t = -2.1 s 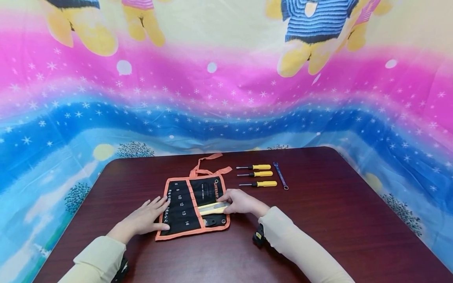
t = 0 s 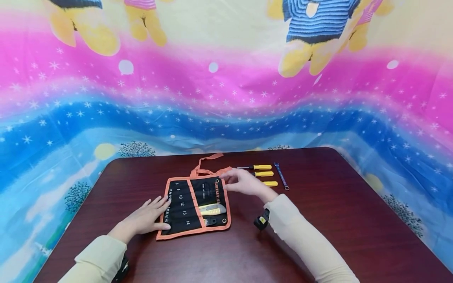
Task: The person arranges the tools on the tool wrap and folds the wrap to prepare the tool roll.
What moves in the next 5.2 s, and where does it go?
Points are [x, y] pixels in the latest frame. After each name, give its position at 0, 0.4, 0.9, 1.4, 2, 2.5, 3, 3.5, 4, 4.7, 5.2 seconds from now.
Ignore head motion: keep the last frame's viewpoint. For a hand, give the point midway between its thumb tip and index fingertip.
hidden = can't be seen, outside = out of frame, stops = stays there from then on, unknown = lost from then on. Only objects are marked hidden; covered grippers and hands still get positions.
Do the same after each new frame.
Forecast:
silver combination wrench: [282, 176] [282, 176] [282, 176] [282, 176] [282, 176] [282, 178] [281, 177] [282, 177] [280, 170] [260, 163] [243, 168]
right hand: [223, 183] [242, 162] [263, 156] [277, 163] [285, 172] [286, 180] [287, 184] [289, 183] [286, 175] [271, 170] [256, 176]

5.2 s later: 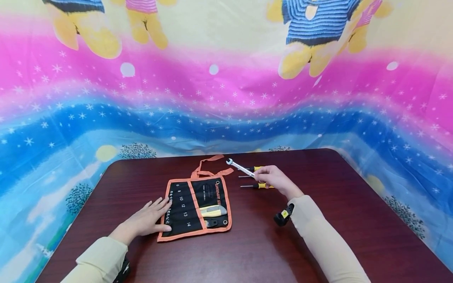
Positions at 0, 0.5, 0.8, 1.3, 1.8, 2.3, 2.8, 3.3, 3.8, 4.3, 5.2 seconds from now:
silver combination wrench: [243, 169] [231, 181] [224, 187] [218, 197] [216, 200] [214, 202] [210, 202] [205, 203] stops
right hand: [257, 177] [245, 186] [240, 190] [233, 197] [232, 199] [228, 199] [224, 198] [219, 200] [215, 202] [211, 201] [209, 196]

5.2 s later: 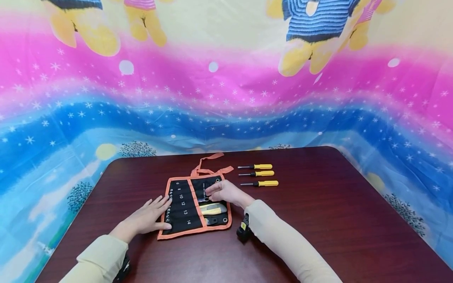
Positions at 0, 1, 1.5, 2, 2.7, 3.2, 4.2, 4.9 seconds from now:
right hand: [209, 195] [228, 169] [249, 164] [264, 167] [272, 175] [271, 180] [271, 183] [265, 177]

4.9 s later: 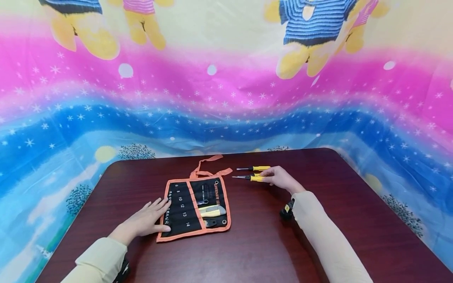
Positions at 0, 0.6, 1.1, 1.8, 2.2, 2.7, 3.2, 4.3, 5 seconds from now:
yellow-handled screwdriver: [253, 178] [236, 174] [222, 182] [215, 191] [210, 192] [204, 194] stops
right hand: [263, 178] [246, 174] [233, 181] [225, 189] [219, 189] [212, 192] [211, 193] [208, 192] [216, 173]

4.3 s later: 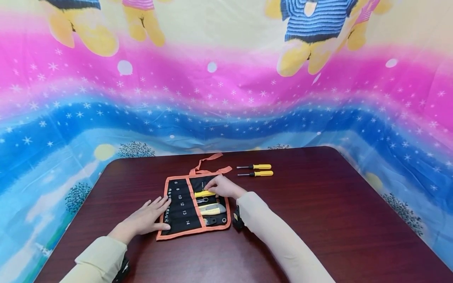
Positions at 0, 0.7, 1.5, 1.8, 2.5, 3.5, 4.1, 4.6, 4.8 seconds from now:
right hand: [208, 191] [216, 172] [245, 155] [255, 155] [264, 165] [267, 173] [267, 175] [262, 172] [259, 172]

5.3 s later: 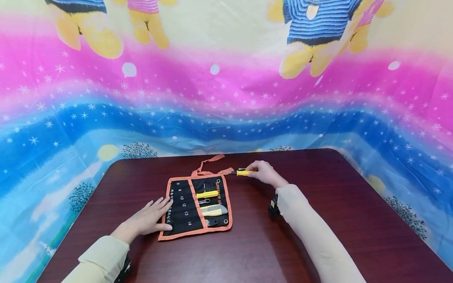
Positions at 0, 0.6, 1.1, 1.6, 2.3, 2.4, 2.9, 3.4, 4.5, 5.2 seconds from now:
yellow-handled screwdriver: [239, 173] [223, 179] [217, 185] [210, 186] [203, 187] stops
right hand: [249, 173] [234, 178] [226, 184] [219, 184] [212, 185] [212, 185] [211, 188] [208, 187] [227, 164] [258, 163]

